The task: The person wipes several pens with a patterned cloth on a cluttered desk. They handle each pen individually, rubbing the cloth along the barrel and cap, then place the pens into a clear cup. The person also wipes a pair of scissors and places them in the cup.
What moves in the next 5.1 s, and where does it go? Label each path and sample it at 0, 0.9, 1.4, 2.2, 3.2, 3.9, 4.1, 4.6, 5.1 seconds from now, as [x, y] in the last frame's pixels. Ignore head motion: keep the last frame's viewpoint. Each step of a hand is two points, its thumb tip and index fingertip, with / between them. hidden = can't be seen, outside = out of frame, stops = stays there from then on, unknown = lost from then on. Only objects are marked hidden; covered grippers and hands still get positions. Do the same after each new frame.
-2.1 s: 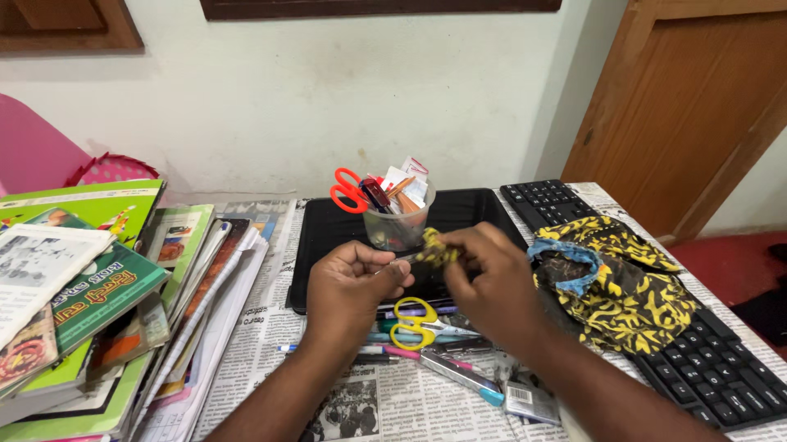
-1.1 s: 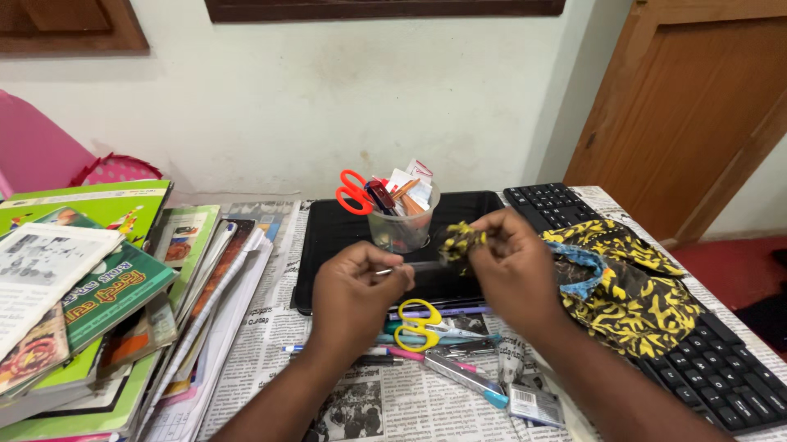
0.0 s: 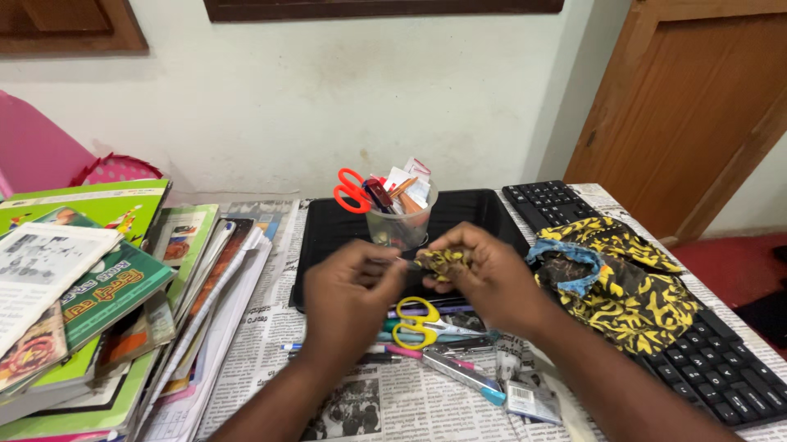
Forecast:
small black and yellow cloth scrap: [444, 260] [433, 246] [448, 248] [409, 286] [433, 254] [420, 258] [410, 271] [413, 261] [421, 259]
silver metal nail clipper: [409, 262] [398, 258] [411, 259] [395, 254] [419, 269] [410, 280] [402, 266] [404, 279] [418, 289]
left hand: [402, 264]/[397, 256] [395, 260]/[389, 255] [395, 258]/[389, 248] [395, 259]/[390, 241] [414, 279]/[411, 256] [413, 280]/[409, 251] [404, 274]/[399, 245] [401, 274]/[399, 237] [412, 283]/[403, 255]
right hand: [441, 261]/[435, 251] [445, 262]/[433, 233] [457, 259]/[458, 249] [415, 301]/[415, 276] [430, 267]/[433, 253] [425, 274]/[432, 254] [413, 288]/[419, 268] [415, 286]/[423, 262] [427, 271]/[433, 254]

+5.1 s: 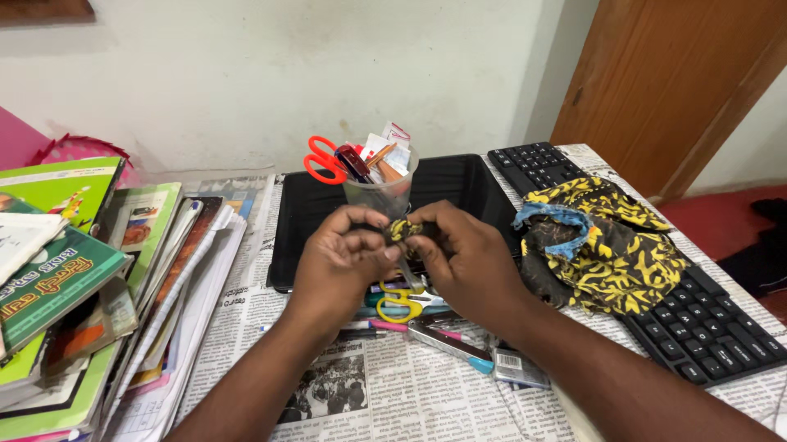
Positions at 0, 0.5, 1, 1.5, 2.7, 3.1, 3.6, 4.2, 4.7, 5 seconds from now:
small black and yellow cloth scrap: [403, 230] [405, 250] [393, 266] [389, 270] [430, 226] [436, 215] [456, 213] [441, 227] [430, 215] [408, 249]
silver metal nail clipper: [402, 262] [396, 259] [391, 255] [378, 238] [416, 223] [416, 221] [413, 231] [420, 231] [401, 223] [389, 223]
left hand: [396, 255]/[385, 227] [390, 259]/[388, 234] [382, 253]/[379, 236] [373, 235]/[366, 222] [411, 260]/[409, 256] [404, 257]/[400, 262] [403, 255]/[398, 251] [412, 263]/[404, 266] [392, 248]/[396, 259] [392, 247]/[397, 244]
right hand: [411, 242]/[416, 224] [409, 248]/[404, 226] [407, 267]/[401, 254] [399, 262]/[399, 257] [428, 222]/[421, 204] [437, 206]/[431, 193] [430, 213]/[427, 208] [437, 214]/[420, 210] [421, 230]/[427, 198] [418, 265]/[392, 222]

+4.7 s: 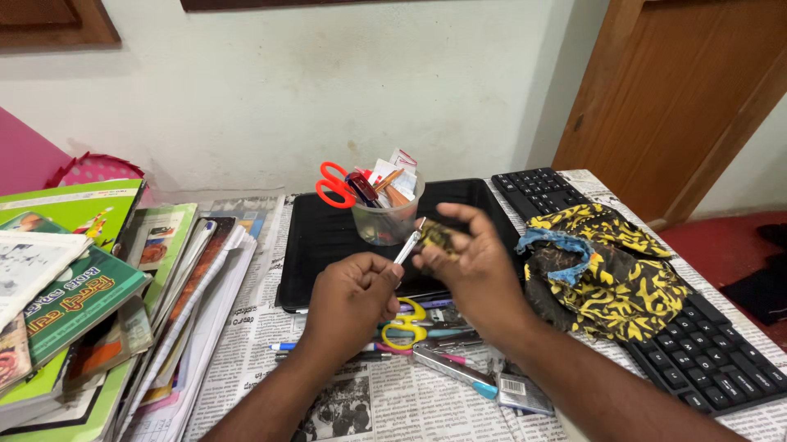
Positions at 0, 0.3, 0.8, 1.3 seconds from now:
small black and yellow cloth scrap: [437, 238] [415, 271] [405, 261] [403, 256]
left hand: [400, 270]/[403, 280] [399, 268]/[404, 265] [403, 270]/[410, 274] [415, 279]/[416, 244]
right hand: [428, 253]/[433, 222] [424, 287]/[400, 244] [421, 279]/[408, 239] [427, 263]/[421, 245]

